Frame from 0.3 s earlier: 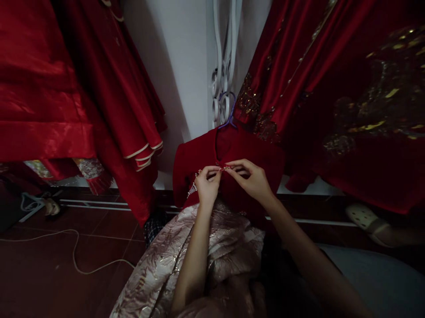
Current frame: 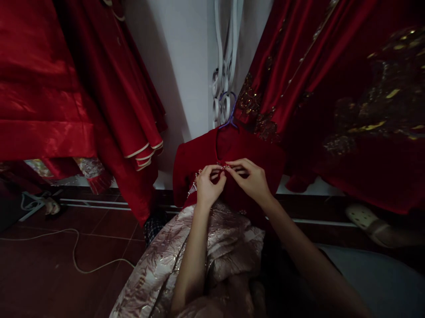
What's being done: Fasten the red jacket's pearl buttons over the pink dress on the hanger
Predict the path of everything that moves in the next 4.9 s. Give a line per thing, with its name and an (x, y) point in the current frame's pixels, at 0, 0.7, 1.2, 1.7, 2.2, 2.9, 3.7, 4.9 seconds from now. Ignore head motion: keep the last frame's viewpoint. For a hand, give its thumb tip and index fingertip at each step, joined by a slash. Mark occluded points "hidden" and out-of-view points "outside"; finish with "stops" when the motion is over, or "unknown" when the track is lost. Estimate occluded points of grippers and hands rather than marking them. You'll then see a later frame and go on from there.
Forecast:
left hand: (225, 174)/(224, 169) (225, 173)/(230, 169) (226, 174)/(230, 169) (225, 172)/(228, 169) (225, 169)/(226, 168) (231, 175)/(229, 166) (215, 175)/(224, 178) (216, 184)/(216, 182)
right hand: (230, 169)/(227, 164) (228, 173)/(230, 166) (228, 174)/(227, 165) (227, 171)/(226, 158) (231, 169)/(222, 156) (232, 161)/(232, 151) (257, 179)/(249, 183) (220, 192)/(223, 181)

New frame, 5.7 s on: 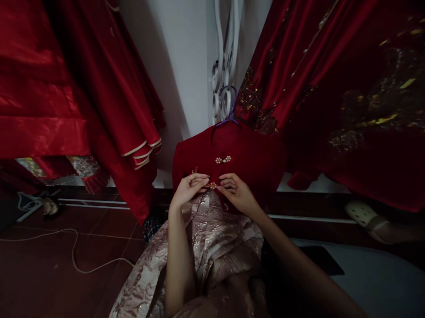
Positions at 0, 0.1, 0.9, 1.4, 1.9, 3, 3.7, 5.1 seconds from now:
left hand: (208, 182)/(209, 178) (214, 187)/(212, 182) (201, 179)/(198, 176) (200, 178)/(196, 173) (200, 176)/(198, 171) (200, 184)/(200, 179) (194, 193)/(194, 189) (208, 199)/(208, 196)
right hand: (218, 187)/(220, 180) (218, 187)/(221, 179) (220, 186)/(223, 182) (213, 181)/(219, 175) (206, 173)/(209, 169) (215, 183)/(214, 181) (216, 199)/(218, 195) (213, 194)/(212, 192)

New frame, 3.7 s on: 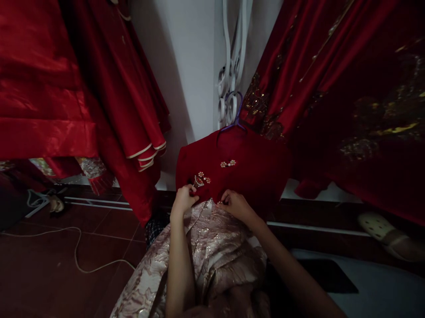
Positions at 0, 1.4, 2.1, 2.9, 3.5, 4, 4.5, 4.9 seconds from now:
left hand: (197, 198)/(198, 193) (212, 205)/(211, 202) (207, 203)/(210, 204) (210, 205)/(209, 205) (207, 206)/(209, 204) (209, 208)/(208, 203) (211, 204)/(209, 201) (208, 209)/(208, 204)
right hand: (219, 205)/(222, 201) (216, 200)/(216, 198) (216, 201)/(213, 200) (216, 205)/(213, 200) (228, 200)/(225, 197) (222, 206)/(216, 199) (218, 206)/(213, 201) (218, 207)/(213, 202)

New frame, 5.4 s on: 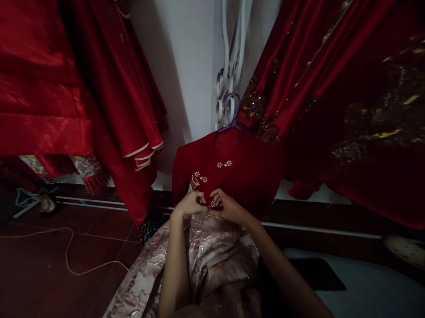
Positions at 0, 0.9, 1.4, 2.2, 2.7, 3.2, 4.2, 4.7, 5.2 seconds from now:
red jacket with pearl buttons: (228, 169) (229, 169) (229, 169) (229, 170) (229, 170) (230, 170) (243, 173) (239, 154) (236, 161)
left hand: (207, 211)/(208, 207) (204, 182)/(204, 183) (202, 183)/(204, 180) (202, 182)/(203, 181) (207, 174)/(211, 176) (231, 167)/(227, 164) (209, 157)/(211, 143) (186, 150)/(187, 138) (185, 152)/(187, 153)
right hand: (212, 212)/(211, 199) (226, 218)/(225, 207) (225, 218)/(224, 207) (222, 221)/(221, 208) (222, 221)/(224, 210) (237, 221)/(238, 212) (224, 144)/(226, 141) (253, 150)/(257, 153) unknown

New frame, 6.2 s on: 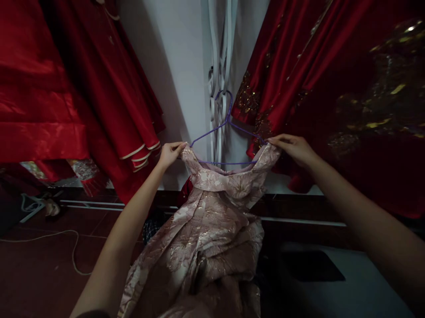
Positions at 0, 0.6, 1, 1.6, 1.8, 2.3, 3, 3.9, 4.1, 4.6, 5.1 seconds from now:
red jacket with pearl buttons: (188, 188) (188, 188) (188, 188) (188, 188) (188, 188) (188, 188) (188, 188) (180, 192) (171, 185) (181, 176) (187, 170)
pink brocade dress: (209, 234) (210, 238) (211, 233) (214, 236) (212, 235) (209, 235) (208, 236) (204, 235) (202, 234) (201, 242) (198, 244)
left hand: (184, 146)/(186, 145) (227, 174)/(224, 175) (227, 185)/(227, 184) (233, 181)/(233, 182) (239, 175)/(240, 178) (174, 158)/(178, 161) (180, 147)/(182, 147) (182, 189)/(179, 191) (170, 171)/(171, 172) (203, 134)/(202, 138) (206, 142)/(204, 142)
right hand: (270, 142)/(269, 141) (263, 168)/(261, 168) (290, 158)/(291, 156) (265, 142)/(264, 140) (261, 141)/(259, 141) (266, 139)/(266, 141) (264, 139)/(264, 143) (260, 140)/(263, 145) (260, 140)/(262, 145) (262, 147)/(266, 150) (235, 154)/(236, 162)

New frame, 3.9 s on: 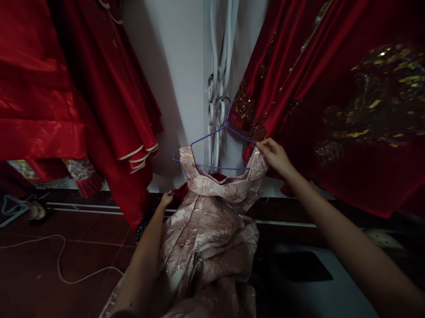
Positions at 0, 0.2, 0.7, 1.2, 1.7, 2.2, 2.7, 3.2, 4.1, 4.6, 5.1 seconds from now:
red jacket with pearl buttons: (179, 194) (170, 187) (180, 179) (190, 169) (187, 171) (209, 162) (219, 162) (223, 161) (226, 173) stops
left hand: (179, 191)/(177, 193) (169, 172)/(169, 174) (203, 137)/(202, 141) (207, 145)/(204, 145) (200, 150)/(198, 151) (200, 155)/(199, 156) (202, 158)/(199, 160) (208, 161)/(209, 160) (215, 179)/(213, 177) (218, 180)/(219, 177) (222, 177)/(222, 175)
right hand: (257, 145)/(259, 149) (256, 145)/(258, 150) (258, 151)/(262, 154) (233, 158)/(233, 165) (223, 167)/(226, 171) (273, 149)/(270, 142) (247, 156)/(248, 156) (238, 165)/(241, 160) (223, 179)/(224, 173) (225, 176)/(221, 171) (224, 177)/(223, 167)

